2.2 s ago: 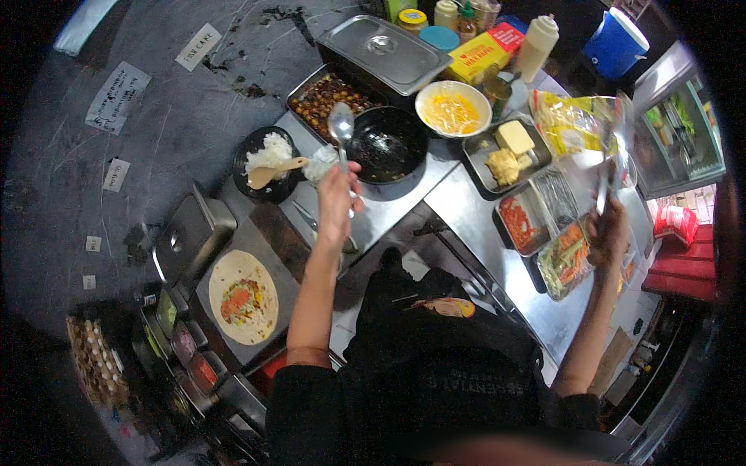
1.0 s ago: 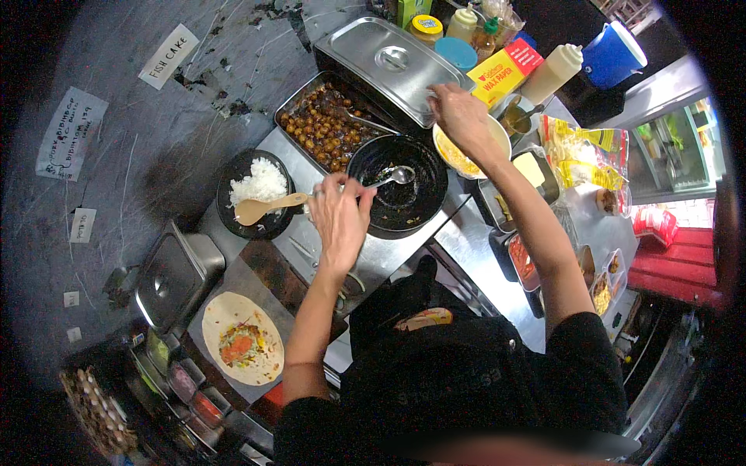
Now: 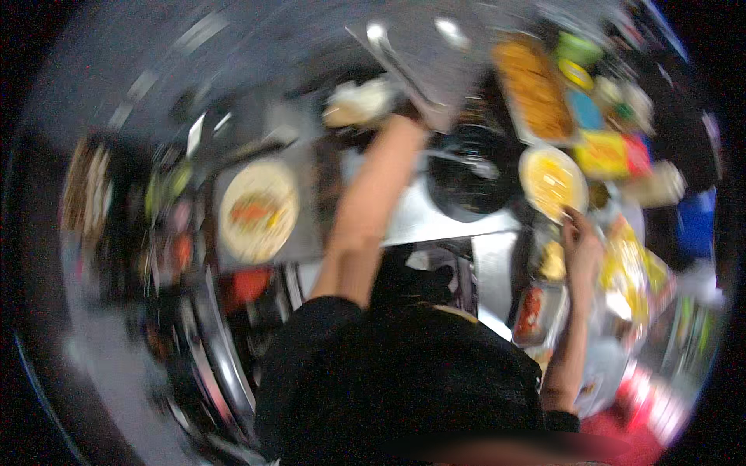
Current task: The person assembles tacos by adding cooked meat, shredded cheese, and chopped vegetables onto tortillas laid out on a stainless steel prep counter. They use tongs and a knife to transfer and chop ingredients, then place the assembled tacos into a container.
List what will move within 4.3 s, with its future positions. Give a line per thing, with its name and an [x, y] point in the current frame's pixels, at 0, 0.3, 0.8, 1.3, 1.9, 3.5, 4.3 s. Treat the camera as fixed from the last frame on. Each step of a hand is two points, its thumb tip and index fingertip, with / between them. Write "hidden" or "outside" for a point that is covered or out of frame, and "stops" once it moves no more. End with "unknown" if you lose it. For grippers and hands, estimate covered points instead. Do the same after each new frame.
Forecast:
metal tongs: hidden hidden hidden hidden [450, 104] [564, 116] [554, 114]
right hand: [565, 218]/[566, 207] [526, 182]/[525, 163] [191, 256]/[178, 238] [154, 287]/[144, 276] [477, 128]/[481, 125] [582, 148]/[591, 136] [578, 142]/[581, 138]

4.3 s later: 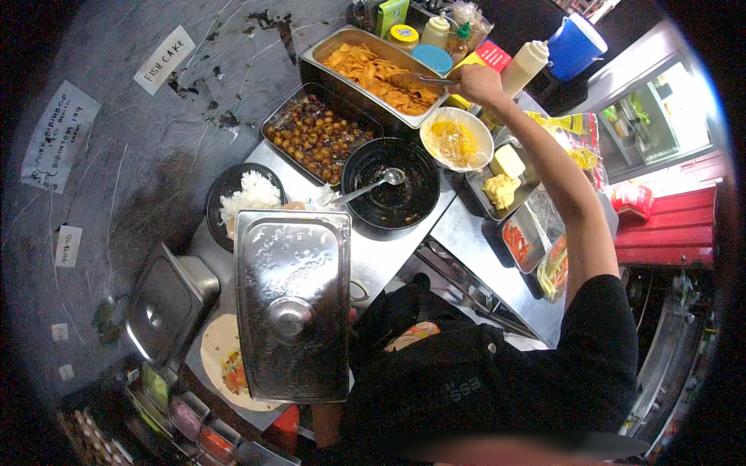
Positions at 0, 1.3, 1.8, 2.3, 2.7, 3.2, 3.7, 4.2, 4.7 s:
metal tongs: [422, 80] [632, 230] [617, 255] [611, 256] [638, 225] [434, 86] [429, 87] [424, 93] [449, 73]
right hand: [452, 87]/[452, 81] [639, 261]/[640, 254] [622, 275]/[625, 271] [620, 272]/[623, 267] [640, 251]/[637, 248] [471, 97]/[471, 82] [459, 92]/[450, 76] [457, 93]/[454, 80] [484, 85]/[481, 71]

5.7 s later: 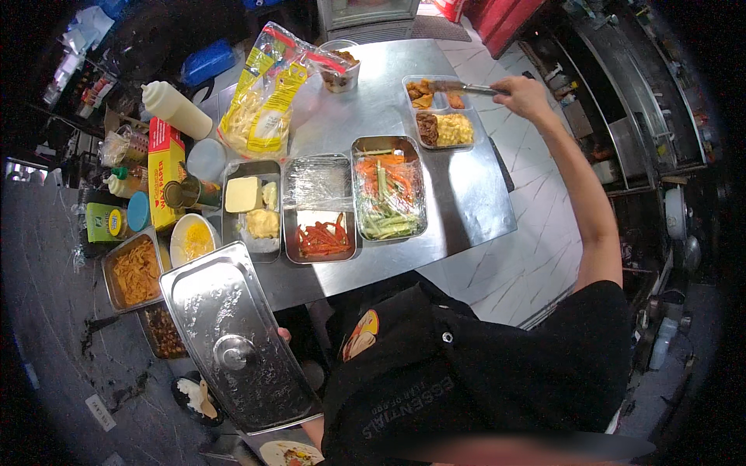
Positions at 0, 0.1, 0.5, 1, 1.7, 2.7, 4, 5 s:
metal tongs: [466, 89] [462, 95] [462, 87] [461, 91] [455, 95] [479, 61] [219, 409] outside
rectangular steel pan lid: hidden hidden hidden hidden hidden [277, 375] [538, 437] [637, 335]
right hand: [498, 100]/[493, 87] [491, 103]/[484, 89] [494, 90]/[486, 82] [493, 90]/[485, 82] [483, 101]/[482, 94] [455, 95]/[456, 98] [259, 400]/[244, 396] [393, 437]/[376, 440]

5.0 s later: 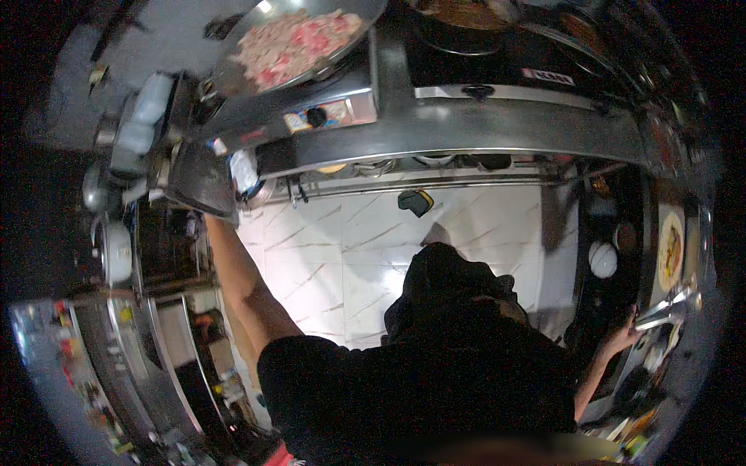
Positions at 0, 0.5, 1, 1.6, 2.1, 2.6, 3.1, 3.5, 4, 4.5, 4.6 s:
metal tongs: [664, 312] [655, 332] [651, 371] [600, 460] [610, 462] [654, 390] hidden hidden hidden hidden hidden
rectangular steel pan lid: [200, 181] [216, 192] [466, 183] [663, 401] [649, 408] [655, 412] hidden hidden hidden hidden hidden
grey and yellow pot holder: [415, 203] [415, 203] [415, 203] [415, 203] [415, 203] [415, 203] [415, 203] [415, 203] [408, 207] [451, 249] [469, 254]
left hand: [212, 159]/[214, 158] [244, 146]/[236, 144] [498, 204]/[494, 194] [666, 394]/[669, 383] [649, 411]/[651, 405] [657, 334]/[662, 332] [420, 240]/[410, 238] [406, 224]/[407, 220] [409, 214]/[408, 209] [460, 234]/[457, 234] [477, 245]/[471, 244]
right hand: [632, 307]/[639, 303] [624, 331]/[631, 329] [631, 373]/[632, 374] [597, 446]/[594, 449] [601, 455]/[597, 463] [648, 393]/[645, 400] [633, 342]/[643, 338] [475, 260]/[483, 252] [459, 257]/[462, 249] [449, 256]/[453, 253] [460, 276]/[466, 276]

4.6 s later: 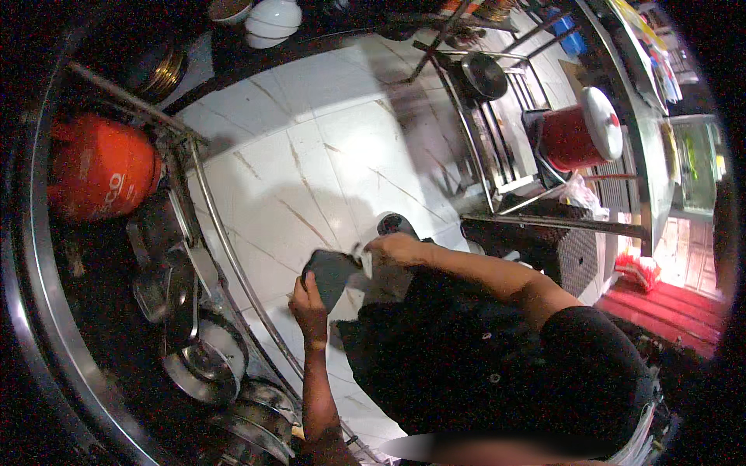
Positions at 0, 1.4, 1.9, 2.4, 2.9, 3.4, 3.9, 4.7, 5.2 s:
grey and yellow pot holder: [330, 277] [458, 369] [356, 401] [310, 408] [297, 396] [322, 410] [334, 420] [379, 441] outside
scorched yellow pan: [301, 440] [301, 440] [301, 440] [293, 434] [280, 430] [298, 442] [312, 447] outside outside
small black frying pan: hidden hidden hidden hidden hidden [276, 464] outside outside outside
left hand: [308, 274]/[313, 280] [363, 454]/[364, 458] [342, 449]/[351, 449] outside [303, 463]/[304, 462] outside outside outside outside
right hand: [372, 268]/[367, 251] [443, 360]/[446, 353] [350, 406]/[349, 400] [293, 411]/[286, 404] [282, 408]/[278, 397] [309, 422]/[310, 421] [322, 433]/[314, 429] outside/[357, 460] outside

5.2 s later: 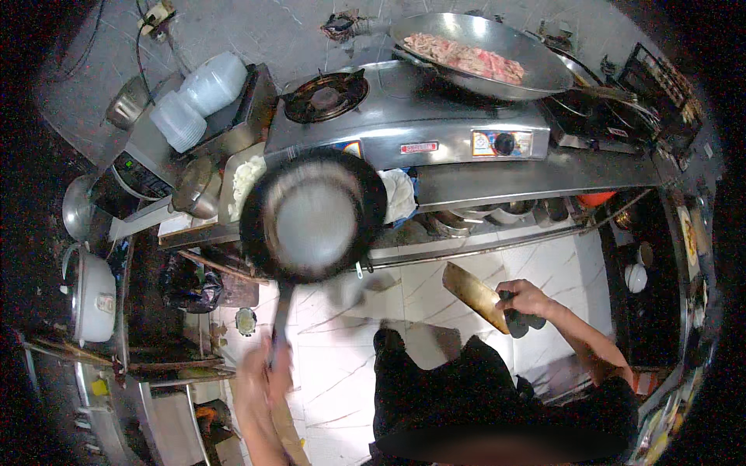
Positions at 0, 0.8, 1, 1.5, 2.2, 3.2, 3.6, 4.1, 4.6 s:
grey and yellow pot holder: [521, 319] [516, 367] [520, 363] [546, 381] [553, 401] [535, 387] [545, 390] [550, 387] [576, 391]
scorched yellow pan: [476, 297] [487, 326] [496, 320] [538, 337] [553, 366] [536, 354] [543, 359] [570, 358] [601, 371]
small black frying pan: [314, 216] [325, 85] [327, 86] [332, 87] [336, 78] [336, 78] [336, 78] [336, 78] hidden
left hand: [268, 332]/[284, 342] [296, 125]/[298, 132] [288, 121]/[292, 129] [285, 109]/[278, 120] [322, 159]/[312, 166] [303, 168]/[314, 182] [365, 197]/[360, 182] [520, 349]/[520, 337] [459, 313]/[455, 309]
right hand: [498, 309]/[498, 298] [510, 348]/[507, 344] [518, 354]/[513, 344] [547, 367]/[544, 359] [555, 385]/[553, 383] [536, 382]/[533, 381] [537, 388]/[537, 384] [553, 381]/[553, 376] [582, 383]/[583, 387]

